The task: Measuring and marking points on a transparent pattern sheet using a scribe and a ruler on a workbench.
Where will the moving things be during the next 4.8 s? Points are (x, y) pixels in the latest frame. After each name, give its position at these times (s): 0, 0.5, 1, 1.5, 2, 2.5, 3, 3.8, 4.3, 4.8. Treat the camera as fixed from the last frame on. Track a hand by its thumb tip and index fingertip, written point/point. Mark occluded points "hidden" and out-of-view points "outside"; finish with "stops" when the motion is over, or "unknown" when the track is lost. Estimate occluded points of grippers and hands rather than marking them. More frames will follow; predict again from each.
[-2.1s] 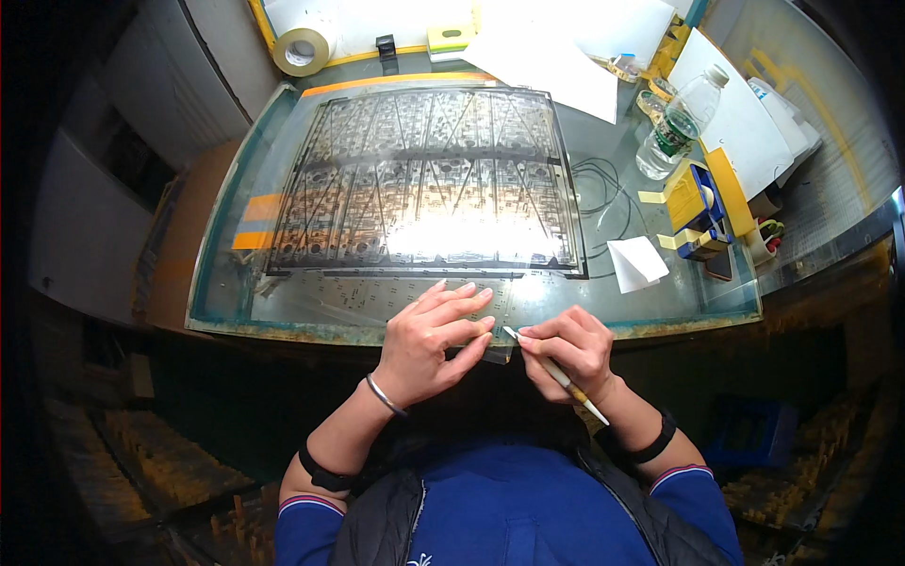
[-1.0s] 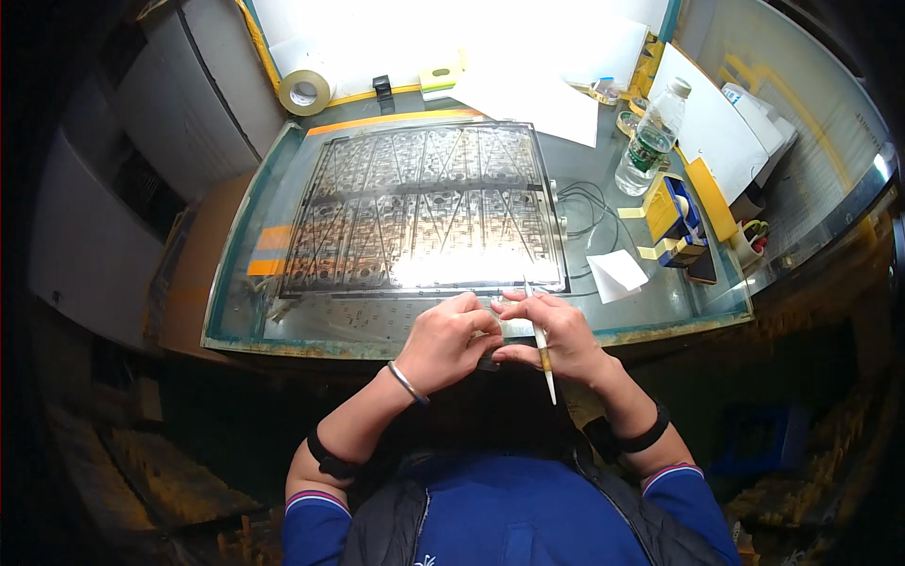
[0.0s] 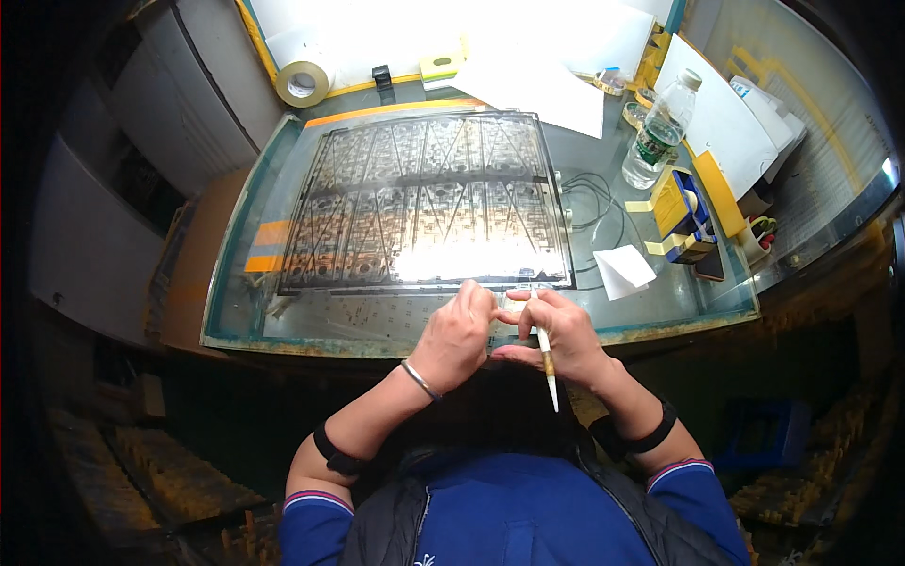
white-handled scribe knife: (544, 348) (545, 348) (545, 350) (545, 349) (548, 343) (535, 341) (532, 337) (534, 333) stops
left hand: (492, 319)/(491, 311) (498, 342)/(500, 328) (499, 335)/(496, 326) (498, 328)/(497, 318) (491, 358)/(488, 341) (499, 365)/(491, 341) (498, 363)/(493, 343) (500, 359)/(497, 339) (502, 358)/(499, 339) unknown
right hand: (502, 356)/(525, 330) (499, 358)/(524, 328) (501, 355)/(528, 331) (503, 352)/(529, 332) (508, 339)/(522, 329) (516, 330)/(518, 328) (513, 319)/(522, 322) (523, 314)/(529, 317) (520, 308)/(530, 312) (530, 304)/(536, 303)

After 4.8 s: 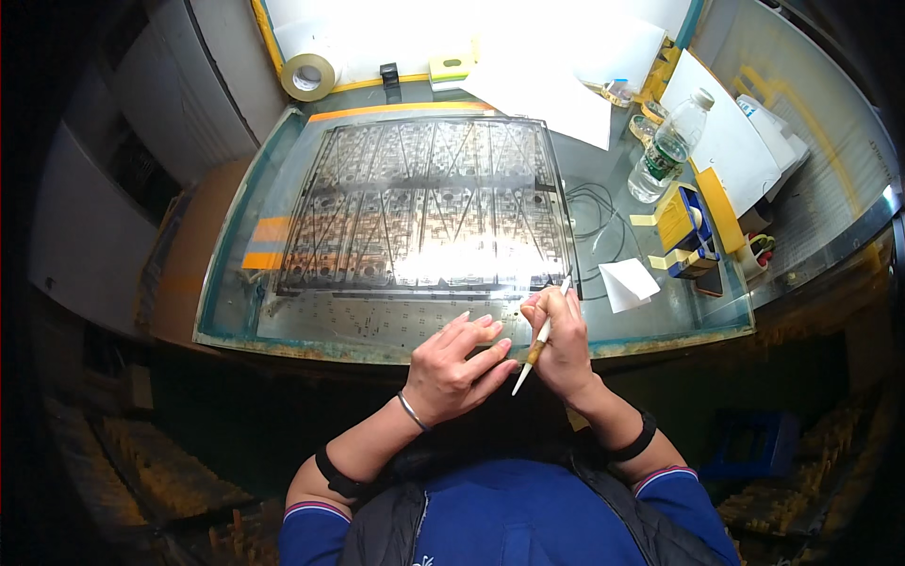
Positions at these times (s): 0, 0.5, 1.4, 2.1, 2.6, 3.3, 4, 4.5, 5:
white-handled scribe knife: (542, 337) (557, 330) (560, 360) (562, 367) (555, 375) (567, 365) (743, 340) (709, 382) (692, 378)
used strip of clear tape: (527, 303) (538, 288) (516, 322) (520, 329) (516, 332) (518, 335) (716, 293) hidden hidden
right hand: (535, 313)/(542, 313) (539, 294)/(549, 291) (522, 323)/(536, 314) (524, 331)/(540, 324) (519, 336)/(536, 328) (529, 328)/(540, 324) (737, 300)/(739, 303) (715, 355)/(715, 361) (701, 357)/(702, 356)

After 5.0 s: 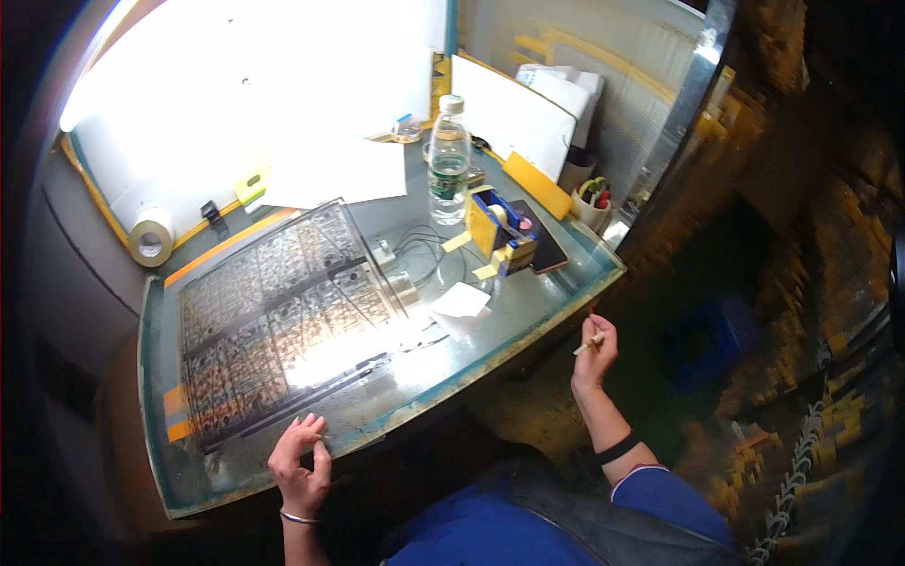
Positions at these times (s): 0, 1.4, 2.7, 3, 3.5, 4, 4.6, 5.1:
white-handled scribe knife: (590, 342) (432, 281) stops
folded white wipe: (460, 306) (473, 359) (403, 402) (415, 383) (379, 421) (368, 412) (354, 400) (362, 405)
left hand: (315, 443)/(317, 438) (317, 437)/(316, 433) (385, 448)/(388, 441) (362, 451)/(360, 443) (359, 442)/(358, 431) stops
right hand: (589, 320)/(591, 318) (483, 392)/(477, 367) (408, 409)/(390, 390) (431, 385)/(398, 365) (405, 431)/(375, 417) (395, 429)/(369, 410) (379, 409)/(358, 397) (387, 411)/(368, 402)

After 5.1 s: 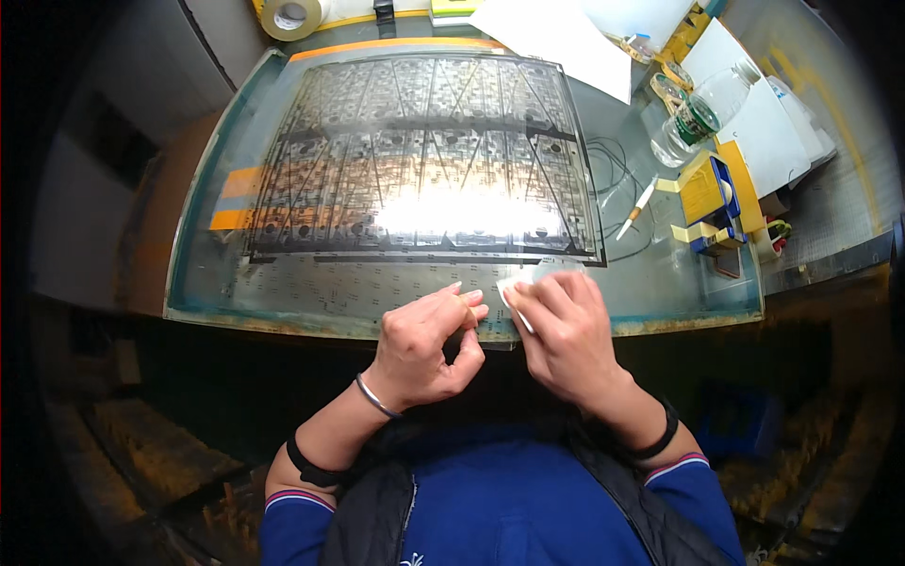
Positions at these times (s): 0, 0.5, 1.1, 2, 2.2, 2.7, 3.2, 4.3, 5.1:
folded white wipe: (513, 299) (516, 329) (501, 291) (592, 355) (682, 283) (669, 265) stops
left hand: (467, 330)/(471, 318) (468, 330)/(472, 320) (468, 329)/(469, 320) (464, 322)/(466, 319) (464, 321)/(467, 319) (506, 367)/(508, 369) (502, 368)/(511, 368) (500, 347)/(519, 347) (488, 324)/(515, 309)
right hand: (521, 314)/(510, 294) (521, 348)/(512, 323) (512, 319)/(504, 294) (589, 354)/(573, 339) (665, 276)/(670, 249) (525, 376)/(517, 367) (540, 330)/(544, 324) (548, 303)/(549, 296) (543, 327)/(533, 312)

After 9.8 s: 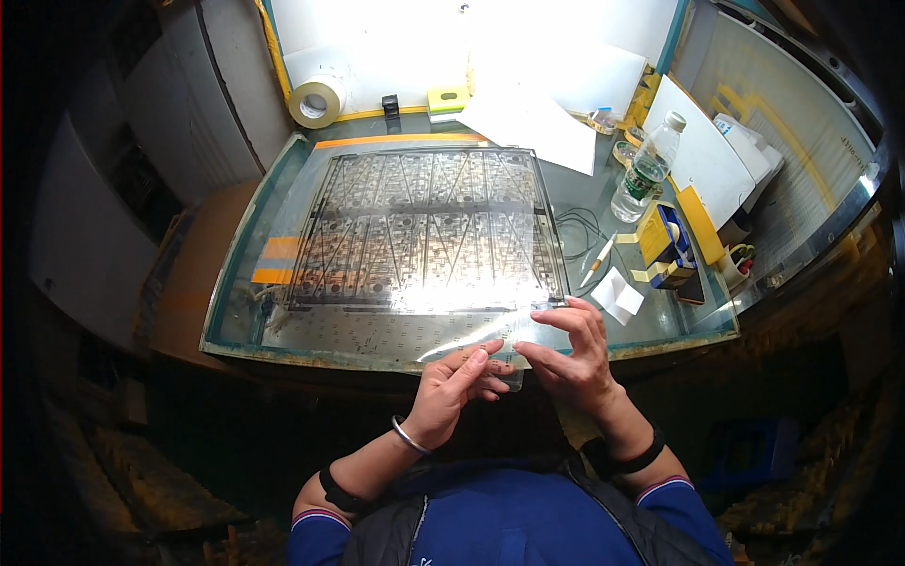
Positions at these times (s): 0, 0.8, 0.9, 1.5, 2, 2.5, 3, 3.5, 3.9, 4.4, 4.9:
transparent pattern sheet: (412, 260) (410, 261) (409, 262) (424, 249) (421, 245) (421, 245) (423, 245) (424, 244) (423, 244) (417, 246) (416, 249)
fresh piece of clear tape: hidden hidden hidden hidden (673, 254) (678, 254) (677, 269) (677, 278) (674, 267) (622, 291) (520, 327)
right hand: (535, 352)/(522, 346) (538, 348)/(528, 344) (540, 344)/(530, 342) (713, 243)/(717, 252) (675, 259)/(678, 266) (685, 264)/(688, 259) (683, 273)/(696, 270) (685, 283)/(694, 279) (685, 269)/(692, 266) (624, 299)/(631, 294) (520, 333)/(518, 326)

